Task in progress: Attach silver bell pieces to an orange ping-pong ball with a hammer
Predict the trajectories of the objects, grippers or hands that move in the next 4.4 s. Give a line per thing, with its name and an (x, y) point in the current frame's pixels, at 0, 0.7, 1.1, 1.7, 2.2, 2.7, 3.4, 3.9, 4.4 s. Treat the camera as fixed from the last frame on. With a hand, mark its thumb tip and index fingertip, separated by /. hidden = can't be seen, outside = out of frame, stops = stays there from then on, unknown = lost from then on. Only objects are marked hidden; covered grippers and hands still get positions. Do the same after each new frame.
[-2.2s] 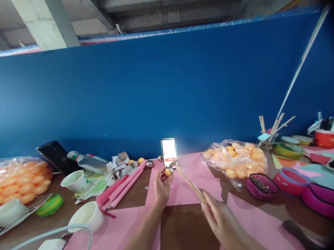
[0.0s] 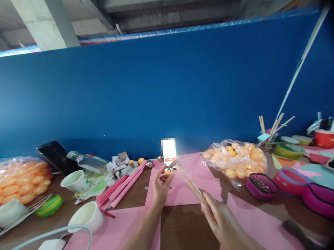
small wooden-handled hammer: (193, 187) (192, 190) (193, 186) (194, 186) (194, 185) (193, 188) (217, 189) (221, 193) (223, 196)
orange ping-pong ball with silver bells: (169, 172) (168, 171) (167, 171) (169, 171) (169, 170) (168, 173) (166, 173) (154, 169) (155, 171)
left hand: (173, 174)/(166, 165) (171, 173)/(166, 167) (171, 173)/(165, 164) (169, 172)/(166, 164) (165, 171)/(167, 164) (165, 170)/(171, 172) (163, 169)/(170, 171) (152, 167)/(157, 168) (152, 169)/(157, 169)
right hand: (205, 204)/(199, 192) (204, 205)/(197, 195) (204, 204)/(199, 192) (204, 203)/(199, 192) (205, 202)/(199, 191) (205, 204)/(198, 193) (233, 201)/(227, 190) (240, 207)/(231, 196) (214, 200)/(203, 186)

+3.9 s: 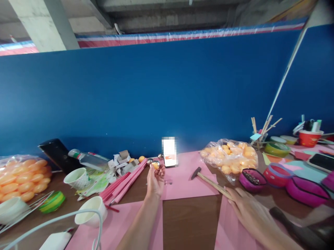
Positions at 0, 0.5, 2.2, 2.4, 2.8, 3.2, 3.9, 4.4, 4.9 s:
orange ping-pong ball with silver bells: (156, 166) (156, 168) (167, 168) (167, 168) (169, 168) (170, 169) (172, 169) (173, 170) (175, 170)
small silver bell piece: (171, 183) (171, 183) (178, 179) (178, 178) (178, 178) (179, 175) (177, 170) (178, 170) hidden
left hand: (153, 164)/(158, 165) (154, 166)/(158, 166) (170, 169)/(165, 162) (170, 168)/(166, 161) (170, 167)/(171, 163) (170, 169)/(167, 161) (170, 168)/(170, 162) (173, 170)/(171, 163) (176, 172)/(173, 165)
right hand: (234, 198)/(226, 189) (211, 192)/(201, 180) (182, 178)/(178, 181) unknown

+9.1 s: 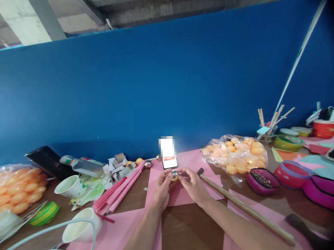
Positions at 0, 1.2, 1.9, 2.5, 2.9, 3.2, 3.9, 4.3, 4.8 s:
small wooden-handled hammer: (224, 193) (224, 193) (224, 193) (224, 193) (224, 193) (224, 193) (224, 193) (220, 189) (216, 184)
right hand: (180, 176)/(176, 171) (178, 176)/(177, 171) (180, 174)/(178, 169) (181, 173)/(178, 169) (180, 174)/(177, 168) (180, 174)/(177, 168) (167, 216)/(158, 211) (220, 191)/(214, 181) (224, 188)/(223, 192)

